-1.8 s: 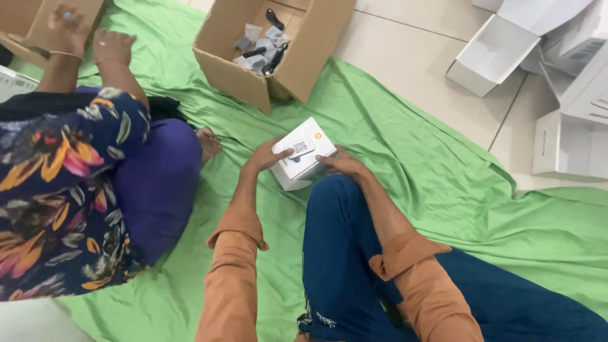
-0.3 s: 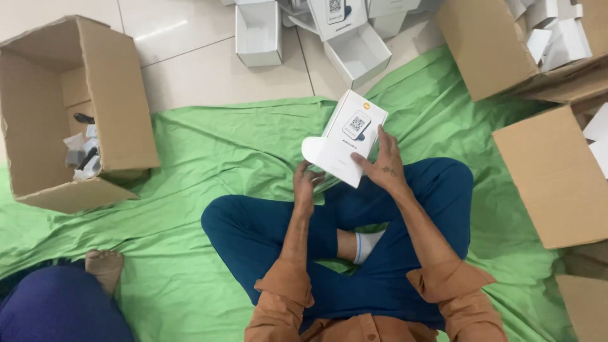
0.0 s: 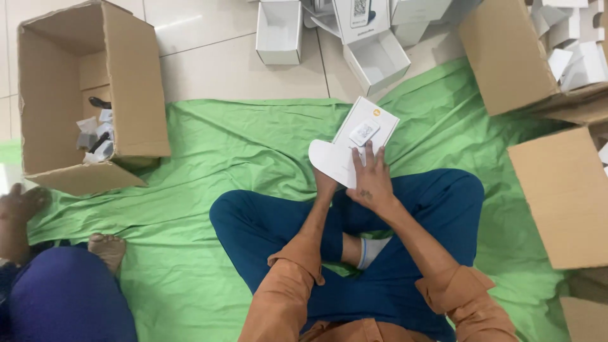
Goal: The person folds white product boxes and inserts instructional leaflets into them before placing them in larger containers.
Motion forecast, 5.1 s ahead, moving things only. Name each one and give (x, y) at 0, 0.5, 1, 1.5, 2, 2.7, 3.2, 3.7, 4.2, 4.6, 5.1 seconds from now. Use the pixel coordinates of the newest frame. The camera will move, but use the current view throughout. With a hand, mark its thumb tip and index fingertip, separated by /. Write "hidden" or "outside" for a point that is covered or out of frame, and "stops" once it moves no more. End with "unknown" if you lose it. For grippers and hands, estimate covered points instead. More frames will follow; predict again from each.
white product box with QR picture: (359, 141) (335, 133) (332, 134) (331, 136) (333, 131) (335, 140) (335, 133) (332, 134) (346, 146) stops
white folded cardboard insert with hole: hidden hidden hidden hidden hidden (334, 141) (330, 152) (332, 143) (474, 164) outside outside
left hand: (340, 159)/(331, 145) (328, 154)/(303, 140) (326, 159)/(305, 145) (322, 162)/(303, 146) (322, 161)/(305, 143) (319, 163)/(307, 158) (321, 167)/(304, 157) (322, 160)/(310, 145) (484, 174)/(475, 148) outside outside
right hand: (348, 193)/(352, 150) (345, 169)/(333, 158) (348, 154)/(334, 143) (346, 166)/(334, 151) (345, 161)/(335, 151) (345, 92)/(346, 79) (331, 177)/(331, 135) (332, 169)/(341, 127) (465, 187)/(510, 148) (590, 242)/outside outside

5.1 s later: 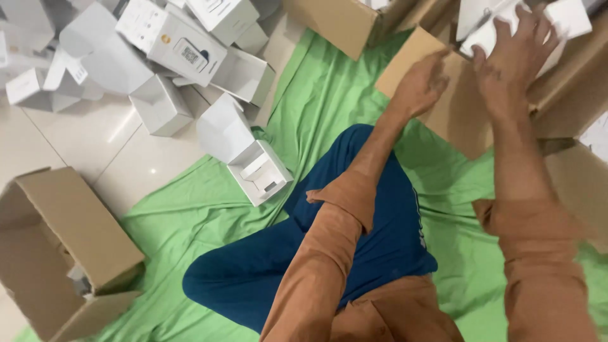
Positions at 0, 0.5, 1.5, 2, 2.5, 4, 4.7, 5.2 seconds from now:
white folded cardboard insert with hole: (503, 40) (508, 48) (520, 67) stops
white notched cardboard tray insert: (261, 174) (249, 194) (545, 160) (357, 4) hidden hidden outside outside
white paper leaflets: hidden hidden (327, 204) hidden hidden (358, 144) outside outside
left hand: (448, 70)/(443, 41) (232, 201)/(223, 188) (553, 165)/(589, 133) outside (324, 46)/(320, 18) (366, 159)/(345, 146) outside (589, 144)/outside
right hand: (480, 50)/(495, 28) (244, 203)/(230, 190) (564, 171)/(598, 161) (397, 18)/outside unknown

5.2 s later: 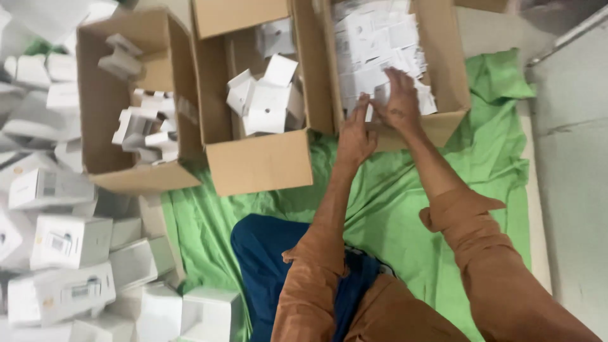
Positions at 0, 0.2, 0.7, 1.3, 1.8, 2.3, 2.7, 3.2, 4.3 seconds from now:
white product box with QR picture: (198, 314) (198, 314) (198, 314) (199, 323) (195, 321) outside (202, 330) (203, 332) (216, 338)
white paper leaflets: (378, 93) (373, 105) hidden hidden hidden hidden hidden hidden hidden
left hand: (366, 131)/(358, 99) (287, 208)/(273, 187) outside outside outside outside outside outside outside
right hand: (373, 99)/(386, 68) (380, 108)/(392, 88) (130, 303)/(134, 293) (176, 322)/(157, 321) (196, 325)/(160, 340) outside outside/(182, 323) outside/(175, 336) outside

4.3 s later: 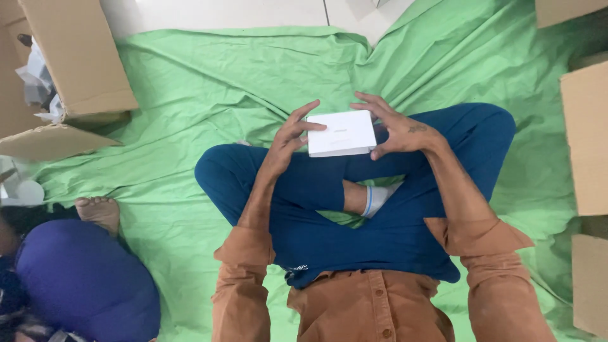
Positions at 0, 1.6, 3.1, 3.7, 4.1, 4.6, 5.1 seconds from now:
white product box with QR picture: hidden (164, 146) (300, 31) (370, 76) (365, 87) (347, 108) (348, 85)
left hand: (311, 141)/(322, 125) (316, 118)/(302, 90) (270, 68)/(245, 64) (374, 125)/(362, 105) (369, 122)/(370, 109) (369, 123)/(366, 107) (367, 120)/(367, 93)
right hand: (372, 163)/(353, 104) outside (306, 36)/outside (380, 70)/(383, 45) (383, 68)/(382, 43) (377, 146)/(382, 76) (371, 46)/(385, 9)

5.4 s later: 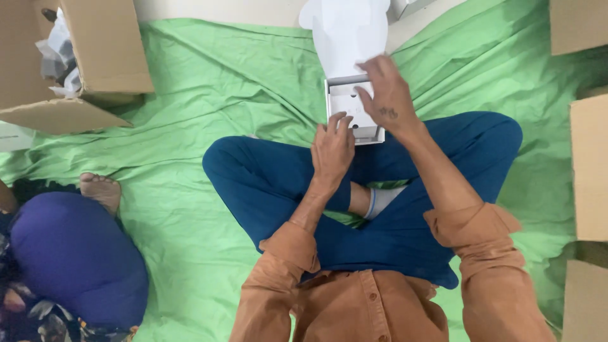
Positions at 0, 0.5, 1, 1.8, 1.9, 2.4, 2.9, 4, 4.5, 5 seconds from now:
white folded cardboard insert with hole: (351, 109) (346, 116) (361, 119) outside outside outside stops
white notched cardboard tray insert: hidden hidden hidden (385, 131) (385, 131) (385, 131) (357, 107) (602, 33) outside outside
left hand: (350, 131)/(350, 113) (339, 99)/(336, 88) (348, 107)/(346, 86) outside outside (559, 158)/(582, 131) (353, 123)/(355, 107) (558, 49)/(586, 5) outside (466, 60)/(484, 24)
right hand: (358, 94)/(361, 68) (358, 135)/(354, 101) (372, 144)/(384, 96) outside outside (593, 151)/outside (364, 119)/(359, 84) (557, 68)/outside unknown

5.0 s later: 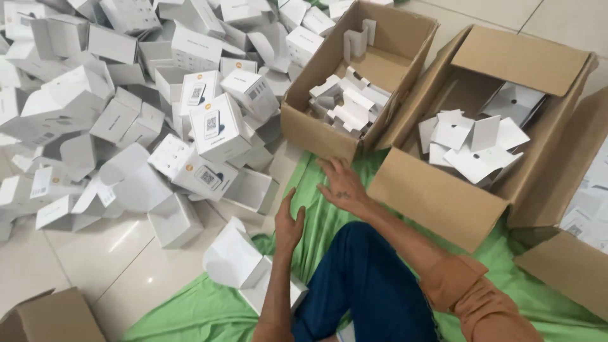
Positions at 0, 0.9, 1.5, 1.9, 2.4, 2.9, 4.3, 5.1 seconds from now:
white product box with QR picture: (257, 276) (257, 276) (257, 276) (257, 276) (257, 276) (257, 276) (282, 277) (272, 274)
white paper leaflets: hidden (252, 297) (358, 241) outside outside outside hidden hidden
left hand: (303, 209)/(294, 189) (258, 288)/(251, 279) (369, 242)/(363, 227) (603, 215)/outside (590, 216)/outside (292, 239)/(291, 234) (261, 305)/(248, 268) (237, 300)/(231, 282)
right hand: (320, 188)/(323, 164) (291, 290)/(268, 268) (369, 239)/(375, 209) outside outside (488, 225)/(503, 218) (303, 265)/(265, 255) (289, 273)/(275, 256)

